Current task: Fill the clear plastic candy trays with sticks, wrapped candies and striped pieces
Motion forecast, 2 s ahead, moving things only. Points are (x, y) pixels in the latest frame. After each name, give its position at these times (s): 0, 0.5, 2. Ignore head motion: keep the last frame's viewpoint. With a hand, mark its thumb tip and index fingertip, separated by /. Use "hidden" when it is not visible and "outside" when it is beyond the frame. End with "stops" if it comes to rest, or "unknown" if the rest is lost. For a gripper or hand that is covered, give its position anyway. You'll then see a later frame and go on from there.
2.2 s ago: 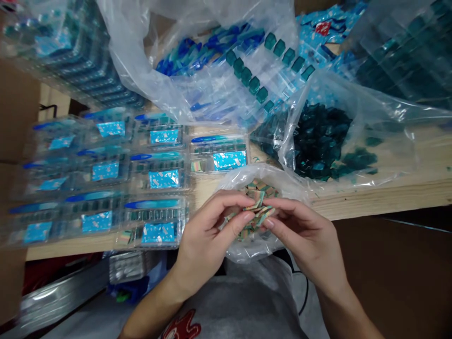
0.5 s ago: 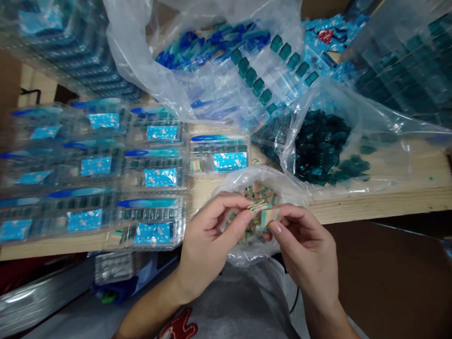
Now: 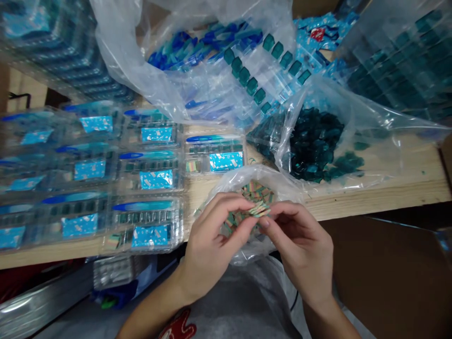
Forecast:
right hand: (259, 219)/(265, 215) (273, 221)/(280, 217) (256, 224)/(260, 206)

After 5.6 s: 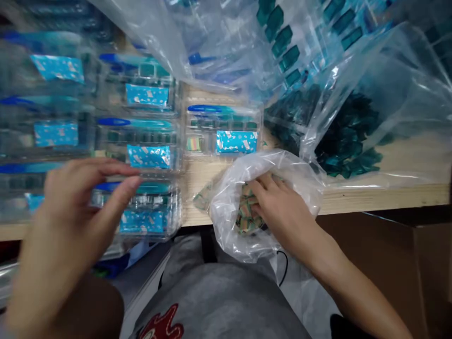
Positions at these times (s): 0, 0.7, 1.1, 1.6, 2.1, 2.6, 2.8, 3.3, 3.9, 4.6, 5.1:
stack of striped candy pieces: hidden (287, 216) (284, 223) (282, 212) (287, 216) (288, 221) (288, 219) (290, 212) (284, 214) (285, 206) (284, 206)
left hand: (135, 183)/(138, 179) (273, 226)/(278, 209) (269, 222)/(280, 223) (273, 212)/(283, 213) (269, 204)/(280, 203) (275, 216)/(277, 214) (273, 213)/(275, 214) (273, 211)/(279, 210) (275, 216)/(279, 214) (270, 209)/(277, 209) (268, 206)/(276, 206)
right hand: (258, 196)/(243, 186) (282, 223)/(291, 212) (281, 231)/(302, 221) (278, 218)/(289, 220) (280, 225)/(300, 231) (274, 232)/(299, 228) (285, 225)/(296, 225) (288, 219)/(312, 218) (282, 221)/(290, 219) (291, 214)/(308, 214) (290, 212)/(310, 211)

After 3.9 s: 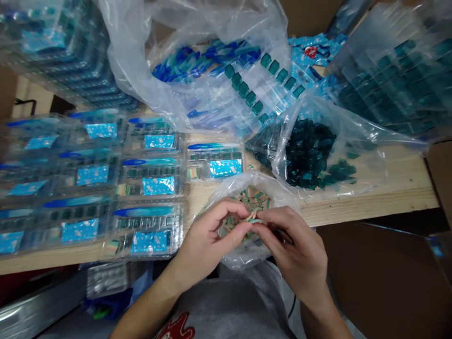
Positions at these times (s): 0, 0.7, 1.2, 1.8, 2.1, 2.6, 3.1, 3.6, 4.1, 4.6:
stack of striped candy pieces: (253, 218) (253, 212) (250, 212) (251, 214) (248, 212) (249, 220) (269, 230) (270, 239) (253, 236) (253, 236)
left hand: (248, 222)/(250, 219) (244, 216)/(248, 215) (243, 214)/(246, 212) (245, 218)/(253, 211) (241, 214)/(248, 206) (244, 221)/(252, 213) (258, 234)/(265, 227) (257, 235)/(264, 232) (246, 235)/(261, 222) (238, 233)/(259, 217)
right hand: (254, 225)/(252, 219) (258, 218)/(263, 214) (259, 217)/(263, 212) (254, 220)/(249, 206) (258, 220)/(254, 202) (253, 218)/(254, 214) (292, 197)/(268, 180) (301, 217)/(284, 183) (254, 239)/(257, 228) (253, 243)/(255, 234)

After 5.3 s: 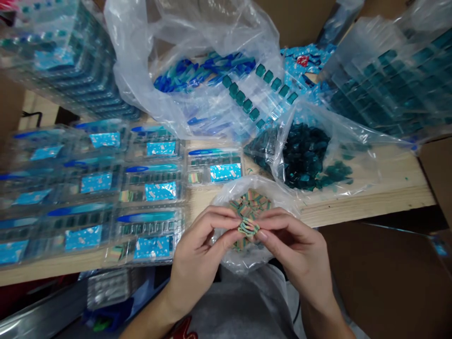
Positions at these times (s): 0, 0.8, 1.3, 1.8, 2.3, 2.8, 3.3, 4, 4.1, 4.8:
stack of striped candy pieces: (249, 228) (228, 222) (115, 143) (120, 146) (128, 152) stops
stack of striped candy pieces: hidden hidden hidden hidden hidden hidden (250, 229) (258, 227) (271, 219) (255, 224)
left hand: (241, 227)/(245, 226) (239, 226)/(244, 216) (120, 143)/(117, 147) (131, 146)/(128, 147) (157, 180)/(158, 181) (181, 210)/(183, 206) (233, 229)/(240, 225) (236, 235)/(242, 235) (233, 235)/(239, 237) (240, 233)/(250, 234)

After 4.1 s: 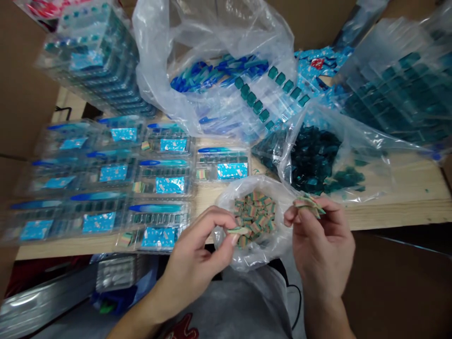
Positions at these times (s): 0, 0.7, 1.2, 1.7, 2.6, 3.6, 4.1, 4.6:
stack of striped candy pieces: (274, 218) (258, 221) (253, 227) (254, 224) (245, 225) hidden hidden (256, 226)
left hand: (236, 230)/(241, 232) (242, 229)/(252, 230) (249, 219)/(242, 221) (247, 223)/(249, 218) (240, 231)/(240, 219) unknown
right hand: (284, 209)/(297, 205) (266, 220)/(268, 208) (259, 231)/(264, 225) (256, 224)/(261, 222) (247, 230)/(250, 228) unknown

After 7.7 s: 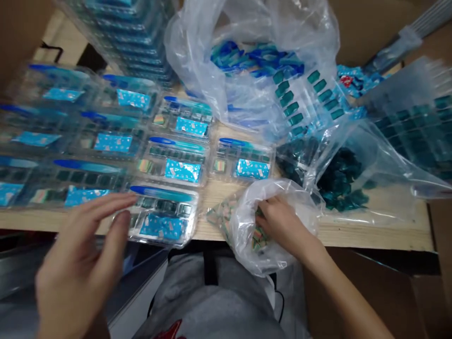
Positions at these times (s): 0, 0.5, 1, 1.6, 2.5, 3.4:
stack of striped candy pieces: hidden hidden (302, 233) (306, 227) (295, 219) (273, 211)
left hand: (129, 219)/(136, 203) (231, 222)/(256, 221) (284, 235)/(302, 222) (294, 230)/(298, 225) (281, 221)/(289, 218) (273, 217)/(270, 207)
right hand: (258, 213)/(249, 208) (261, 211)/(247, 208) (300, 227)/(309, 222) (307, 223)/(326, 217) (308, 235)/(325, 239) (261, 214)/(254, 214)

